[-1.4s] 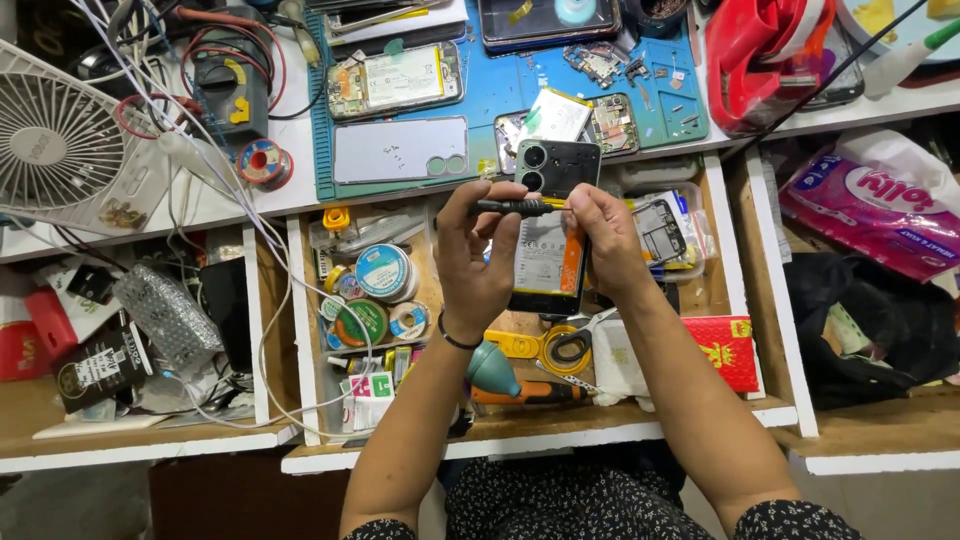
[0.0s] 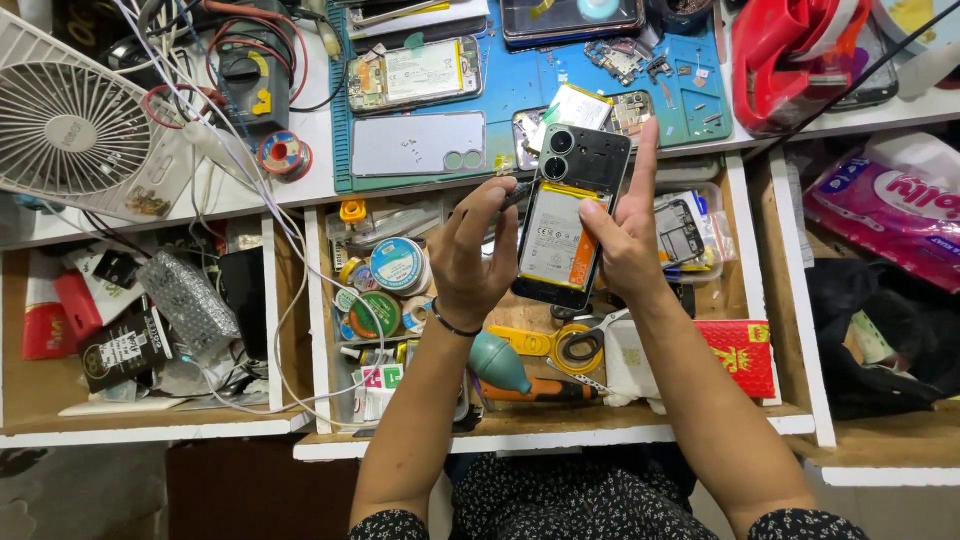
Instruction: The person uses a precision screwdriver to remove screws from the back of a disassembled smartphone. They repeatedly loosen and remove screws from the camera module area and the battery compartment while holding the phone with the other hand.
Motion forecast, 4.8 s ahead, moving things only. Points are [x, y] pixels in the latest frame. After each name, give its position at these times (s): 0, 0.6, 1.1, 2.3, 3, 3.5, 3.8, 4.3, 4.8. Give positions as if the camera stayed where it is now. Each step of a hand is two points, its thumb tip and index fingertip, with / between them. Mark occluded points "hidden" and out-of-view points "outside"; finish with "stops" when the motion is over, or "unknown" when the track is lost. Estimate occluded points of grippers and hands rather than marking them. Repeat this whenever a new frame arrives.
black smartphone with exposed battery: [570, 218] [565, 220] [579, 205] [585, 204] [579, 210] [579, 204] [585, 204] [582, 208] [573, 208]
black precision screwdriver: [518, 189] [529, 178] [553, 145] [552, 128] [544, 132] [547, 132] [549, 138] [546, 144] [529, 136]
left hand: [513, 205]/[502, 189] [532, 209]/[544, 180] [591, 164]/[577, 95] [564, 144]/[560, 96] [558, 143]/[539, 100] [562, 145]/[549, 95] [581, 160]/[552, 96] [559, 159]/[550, 124] [551, 150]/[515, 91]
right hand: [583, 200]/[657, 121] [576, 201]/[650, 120] [596, 193]/[667, 123] [590, 200]/[682, 125] [600, 201]/[680, 132] [598, 197]/[682, 131] [600, 190]/[684, 124] [592, 201]/[682, 124] [593, 197]/[675, 128]

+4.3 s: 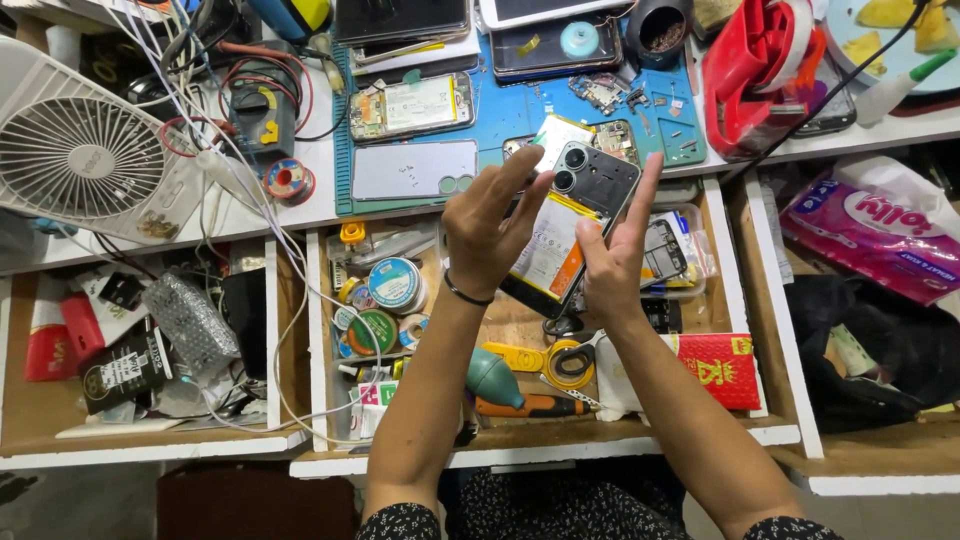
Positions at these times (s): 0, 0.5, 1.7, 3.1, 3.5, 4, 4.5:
black smartphone with exposed battery: [570, 229] [562, 229] [570, 229] [620, 196] [619, 198] [609, 189] [576, 216]
black precision screwdriver: [535, 171] [520, 164] [534, 169] [358, 180] [369, 183] [375, 148] [515, 175]
left hand: [548, 185]/[538, 152] [540, 176]/[506, 123] [547, 180]/[531, 140] [362, 175]/[313, 154] [373, 178]/[331, 155] [388, 147]/[332, 127] [532, 184]/[483, 142]
right hand: [580, 223]/[659, 152] [580, 220]/[653, 156] [583, 218]/[658, 154] [640, 194]/[680, 145] [637, 195]/[675, 147] [627, 182]/[650, 136] [617, 192]/[589, 188]

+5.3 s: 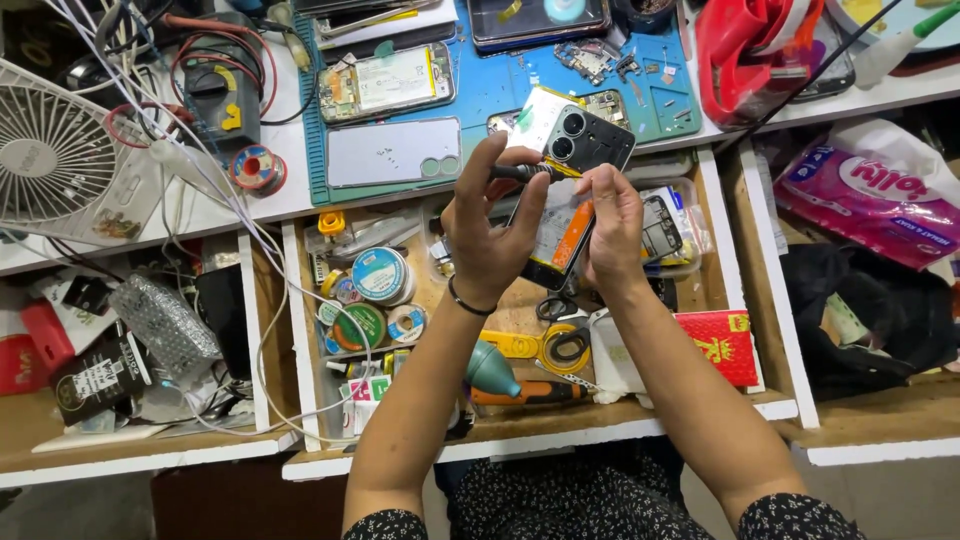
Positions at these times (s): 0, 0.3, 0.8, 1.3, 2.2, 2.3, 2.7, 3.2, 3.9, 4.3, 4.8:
black smartphone with exposed battery: [570, 198] [566, 201] [563, 207] [550, 211] [538, 220] [537, 222] [526, 237] [522, 241] [519, 240] [520, 236] [533, 231]
black precision screwdriver: [528, 174] [534, 176] [540, 175] [503, 160] [484, 149] [484, 151] [457, 144] [479, 143] [463, 141] [466, 137] [494, 132]
left hand: [542, 179]/[495, 133] [551, 184]/[510, 135] [552, 186]/[525, 135] [512, 170]/[478, 133] [491, 158]/[468, 127] [492, 159]/[471, 124] [483, 142]/[438, 103] [514, 164]/[481, 103] [497, 142]/[445, 89] [480, 132]/[454, 91] [497, 144]/[492, 95]
right hand: [603, 170]/[579, 194] [603, 170]/[574, 202] [596, 175]/[579, 209] [564, 198]/[637, 117] [541, 214]/[618, 128] [546, 211]/[620, 125] [538, 220]/[599, 134] [532, 222]/[589, 141] [532, 228]/[592, 143] [532, 220]/[592, 137] [541, 220]/[606, 136]

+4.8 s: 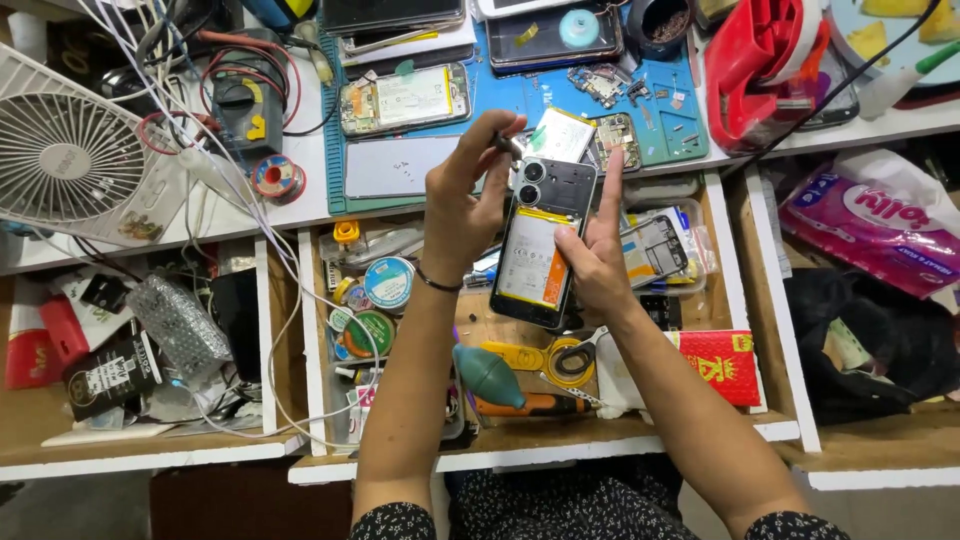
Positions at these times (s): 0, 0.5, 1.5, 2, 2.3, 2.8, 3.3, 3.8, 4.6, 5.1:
black smartphone with exposed battery: [543, 243] [540, 248] [540, 248] [540, 252] [545, 239] [609, 193] [600, 199] [575, 221] [569, 229] [575, 230]
black precision screwdriver: [509, 145] [501, 149] [502, 151] [492, 150] [484, 146] [368, 164] [377, 166] [493, 158] [558, 201] [564, 204]
left hand: [510, 158]/[509, 111] [532, 158]/[492, 105] [514, 166]/[493, 126] [510, 160]/[482, 124] [493, 162]/[462, 128] [368, 161]/[341, 123] [378, 162]/[358, 129] [494, 168]/[462, 128] [566, 211]/[574, 166] [564, 216]/[554, 170]
right hand: [550, 232]/[617, 152] [550, 232]/[617, 159] [551, 228]/[615, 155] [551, 231]/[614, 159] [559, 227]/[618, 151] [631, 188]/[673, 133] [619, 191]/[652, 138] [596, 215]/[587, 206] [595, 202]/[581, 223] [616, 198]/[591, 231]

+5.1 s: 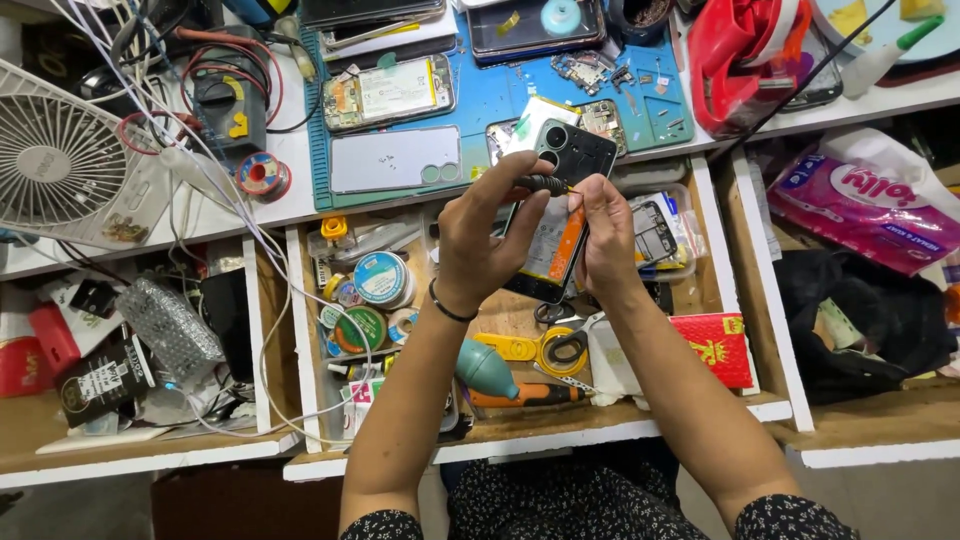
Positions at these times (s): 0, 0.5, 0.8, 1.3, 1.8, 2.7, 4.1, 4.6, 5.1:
black smartphone with exposed battery: [558, 212] [557, 213] [560, 209] [562, 210] [559, 212] [559, 213] [545, 218] [537, 227] [525, 239]
black precision screwdriver: [543, 183] [542, 183] [546, 187] [550, 187] [543, 184] [548, 189] [495, 156] [507, 156] [478, 159]
left hand: [544, 195]/[531, 148] [545, 195]/[533, 152] [547, 200]/[552, 170] [541, 200]/[546, 163] [535, 196]/[534, 157] [541, 202]/[550, 167] [495, 170]/[488, 133] [509, 184]/[515, 143] [508, 159]/[462, 105]
right hand: [596, 179]/[574, 212] [589, 177]/[566, 210] [595, 177]/[575, 208] [595, 176]/[574, 207] [595, 179]/[572, 210] [590, 179]/[572, 209] [559, 205]/[631, 128] [550, 215]/[615, 133] [535, 233]/[595, 150]

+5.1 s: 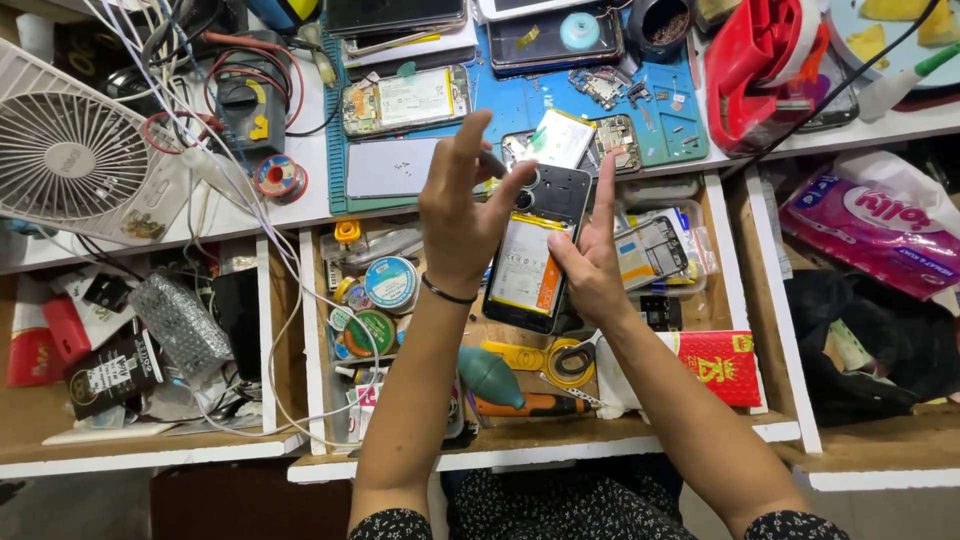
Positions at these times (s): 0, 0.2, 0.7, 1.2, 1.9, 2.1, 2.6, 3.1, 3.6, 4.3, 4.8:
black smartphone with exposed battery: [537, 246] [538, 243] [540, 241] [542, 241] [544, 241] [546, 243] [545, 241] [544, 242] [550, 235] stops
left hand: [524, 167]/[481, 112] [522, 182]/[528, 130] [513, 159]/[480, 109] [516, 167]/[491, 118] [516, 174]/[499, 132] [512, 182]/[503, 141] [508, 163]/[479, 115] [515, 175]/[495, 125] [510, 169]/[487, 129] [509, 175]/[480, 126] [504, 182]/[494, 143]
right hand: [548, 240]/[610, 161] [548, 232]/[617, 153] [552, 227]/[618, 150] [551, 230]/[620, 151] [559, 227]/[627, 150] [558, 229]/[625, 151] [558, 230]/[626, 148] [560, 228]/[627, 150] [564, 222]/[632, 146] stops

